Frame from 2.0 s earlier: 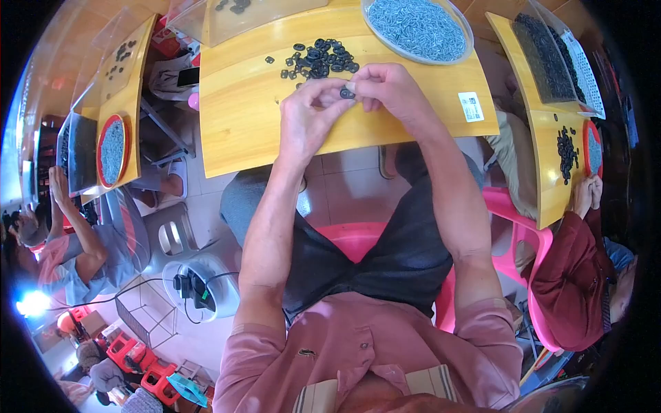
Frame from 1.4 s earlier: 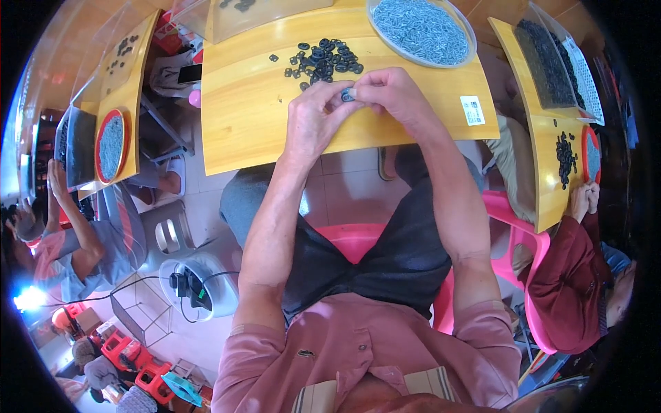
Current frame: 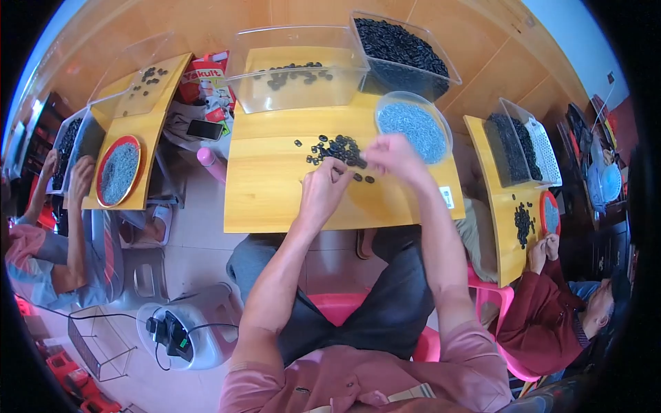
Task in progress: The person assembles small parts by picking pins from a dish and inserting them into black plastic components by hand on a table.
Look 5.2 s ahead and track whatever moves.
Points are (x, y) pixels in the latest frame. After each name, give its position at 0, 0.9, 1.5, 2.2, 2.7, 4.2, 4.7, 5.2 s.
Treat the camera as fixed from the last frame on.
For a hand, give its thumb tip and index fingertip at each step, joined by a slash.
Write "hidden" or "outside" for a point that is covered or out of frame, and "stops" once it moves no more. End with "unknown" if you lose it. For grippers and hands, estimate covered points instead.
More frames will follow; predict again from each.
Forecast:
black oval plastic cap: hidden (349, 174) (346, 175) (334, 163) (336, 163) hidden hidden (283, 170)
black oval plastic cap: (370, 180) (368, 174) (351, 175) stops
small metal pin: hidden hidden hidden hidden (410, 143) (355, 174) hidden hidden
left hand: (350, 174)/(342, 172) (347, 182)/(341, 178) (346, 172)/(346, 166) (334, 164)/(332, 157) (335, 164)/(335, 156) (351, 180)/(354, 177) (309, 156)/(312, 156) (281, 149)/(283, 150)
right hand: (363, 155)/(367, 159) (371, 178)/(375, 173) (356, 177)/(355, 171) (414, 148)/(413, 147) (414, 144)/(412, 142) (361, 175)/(358, 174) (343, 152)/(341, 150) (312, 157)/(314, 150)

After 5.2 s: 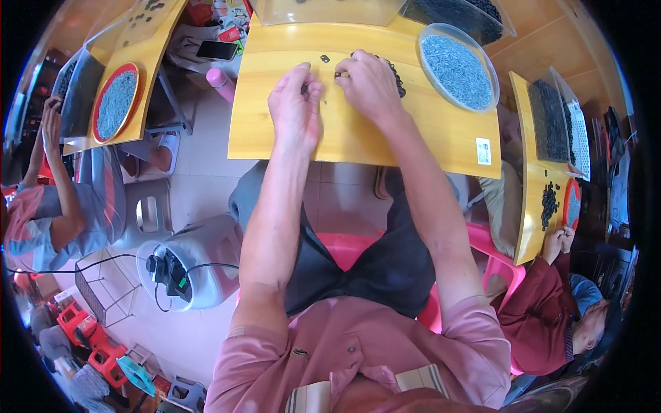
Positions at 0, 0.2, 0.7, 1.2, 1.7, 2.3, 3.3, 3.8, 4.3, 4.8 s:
black oval plastic cap: (305, 90) (308, 91) (300, 91) (332, 101) (340, 105) (341, 105) (340, 103) (339, 102) (340, 88) (358, 87)
small black plastic ring: hidden hidden (333, 79) (347, 80) (358, 85) (360, 84) (361, 84) (373, 80) stops
small metal pin: hidden hidden hidden (351, 77) (360, 84) (362, 83) (362, 85) hidden hidden hidden
left hand: (303, 65)/(306, 67) (308, 68)/(311, 69) (299, 69)/(301, 70) (338, 82)/(342, 82) (348, 85)/(352, 86) (348, 85)/(353, 87) (352, 85)/(356, 89) (337, 82)/(347, 77) (345, 92)/(346, 77) (357, 91)/(354, 75)
right hand: (340, 79)/(343, 72) (339, 82)/(344, 78) (337, 79)/(341, 74) (364, 76)/(357, 71) (370, 87)/(364, 81) (372, 85)/(366, 80) (369, 87)/(365, 84) (378, 85)/(373, 80) stops

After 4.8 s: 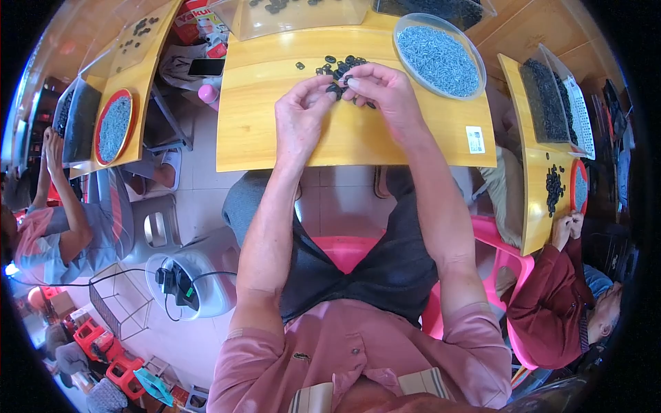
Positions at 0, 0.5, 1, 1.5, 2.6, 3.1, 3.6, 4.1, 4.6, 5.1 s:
black oval plastic cap: (334, 90) (329, 88) (337, 92) (336, 92) (345, 96) (349, 97) (350, 97) (350, 97) (349, 99) (359, 106)
small black plastic ring: (347, 78) (352, 77) (355, 82) (354, 87) (359, 87) (357, 91) (355, 92) hidden hidden hidden
left hand: (332, 94)/(328, 79) (327, 91)/(329, 79) (328, 93)/(333, 84) (327, 92)/(332, 82) (339, 97)/(341, 89) (341, 98)/(344, 88) (344, 100)/(346, 89) (344, 98)/(346, 89) (349, 102)/(347, 92) (365, 112)/(361, 96)
right hand: (353, 81)/(347, 77) (357, 80)/(352, 75) (360, 88)/(355, 82) (361, 90)/(358, 82) (367, 91)/(362, 86) (365, 92)/(362, 88) (366, 93)/(360, 90) (362, 95)/(358, 92) (361, 96)/(356, 93) (366, 98)/(367, 94)

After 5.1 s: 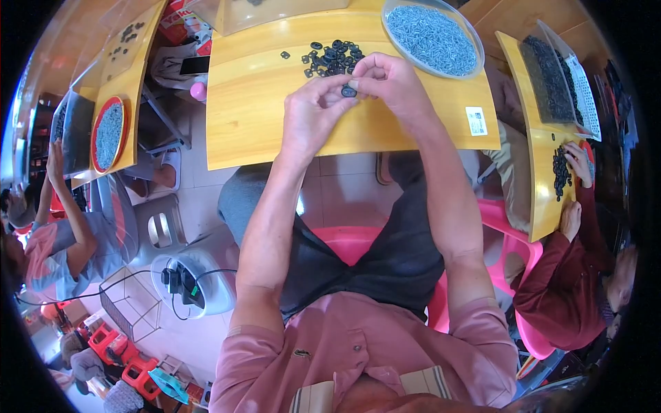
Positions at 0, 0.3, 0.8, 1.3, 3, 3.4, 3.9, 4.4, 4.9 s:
black oval plastic cap: hidden hidden hidden hidden (365, 89) (365, 89) (356, 85) (353, 88) (352, 96)
left hand: (355, 98)/(350, 81) (355, 98)/(346, 81) (358, 103)/(350, 85) (351, 99)/(345, 86) (338, 96)/(335, 88) (340, 92)/(334, 85) (350, 94)/(350, 81) (355, 96)/(356, 85) (351, 101)/(346, 95)
right hand: (355, 83)/(356, 78) (352, 90)/(353, 81) (353, 94)/(353, 84) (351, 93)/(353, 83) (465, 212)/(472, 199) (373, 86)/(377, 78) (363, 88)/(366, 82) (362, 85)/(357, 93) (446, 52)/(447, 48)

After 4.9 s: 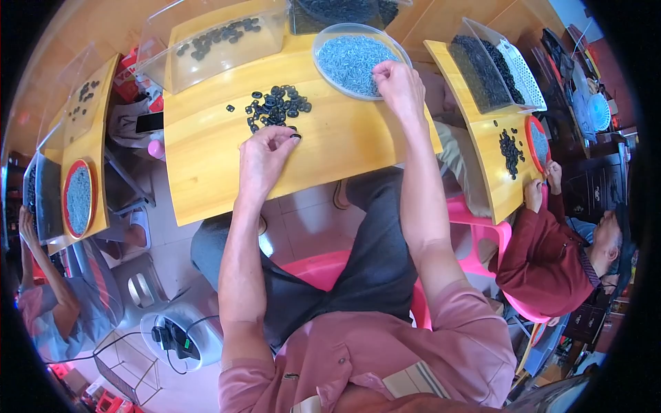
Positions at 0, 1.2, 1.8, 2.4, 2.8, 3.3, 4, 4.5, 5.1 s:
small black plastic ring: (230, 108) (230, 108) (230, 108) (229, 110) (235, 113) (281, 130) (289, 132) stops
small metal pin: (374, 74) (310, 100) (304, 108) (303, 108) (301, 109) (291, 121) (290, 128) stops
left hand: (295, 140)/(290, 136) (256, 129)/(250, 121) (229, 112)/(226, 98) (225, 113)/(223, 108) (231, 117)/(226, 114) (274, 133)/(275, 122) (282, 133)/(283, 123) stops
right hand: (376, 75)/(377, 71) (319, 99)/(317, 94) (312, 107)/(310, 104) (312, 109)/(311, 106) (310, 111)/(308, 107) (298, 123)/(293, 119) (298, 127)/(294, 124) stops

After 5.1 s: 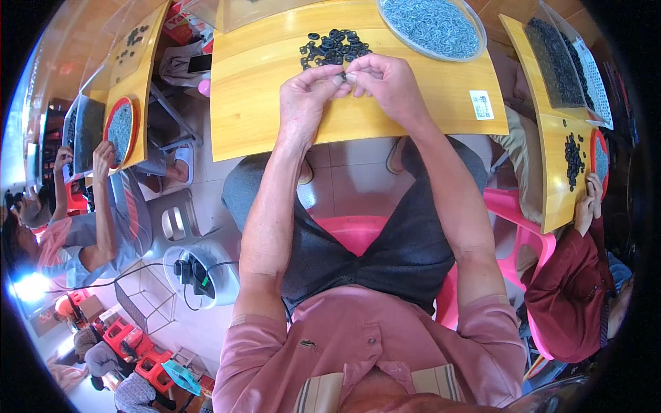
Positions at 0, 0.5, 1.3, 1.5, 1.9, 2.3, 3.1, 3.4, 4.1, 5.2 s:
black oval plastic cap: (344, 90) (344, 90) (344, 90) (344, 90) (344, 90) (344, 90) (337, 87) (334, 82) (335, 80) (344, 79)
small black plastic ring: (343, 76) (343, 77) (338, 71) (341, 75) (344, 72) (356, 54) (356, 68) (355, 68) (357, 65) (348, 75)
left hand: (339, 78)/(339, 68) (341, 79)/(340, 71) (338, 76)/(338, 65) (337, 76)/(337, 65) (338, 75)/(338, 68) (334, 77)/(330, 70) (338, 90)/(334, 82) (335, 86)/(335, 77) (332, 80)/(332, 71) (345, 87)/(340, 80)
right hand: (352, 74)/(350, 73) (350, 75)/(350, 77) (352, 73)/(350, 70) (352, 78)/(349, 73) (351, 74)/(349, 71) (364, 54)/(359, 51) (362, 72)/(357, 69) (361, 72)/(356, 69) (362, 68)/(358, 63) (354, 79)/(351, 76)

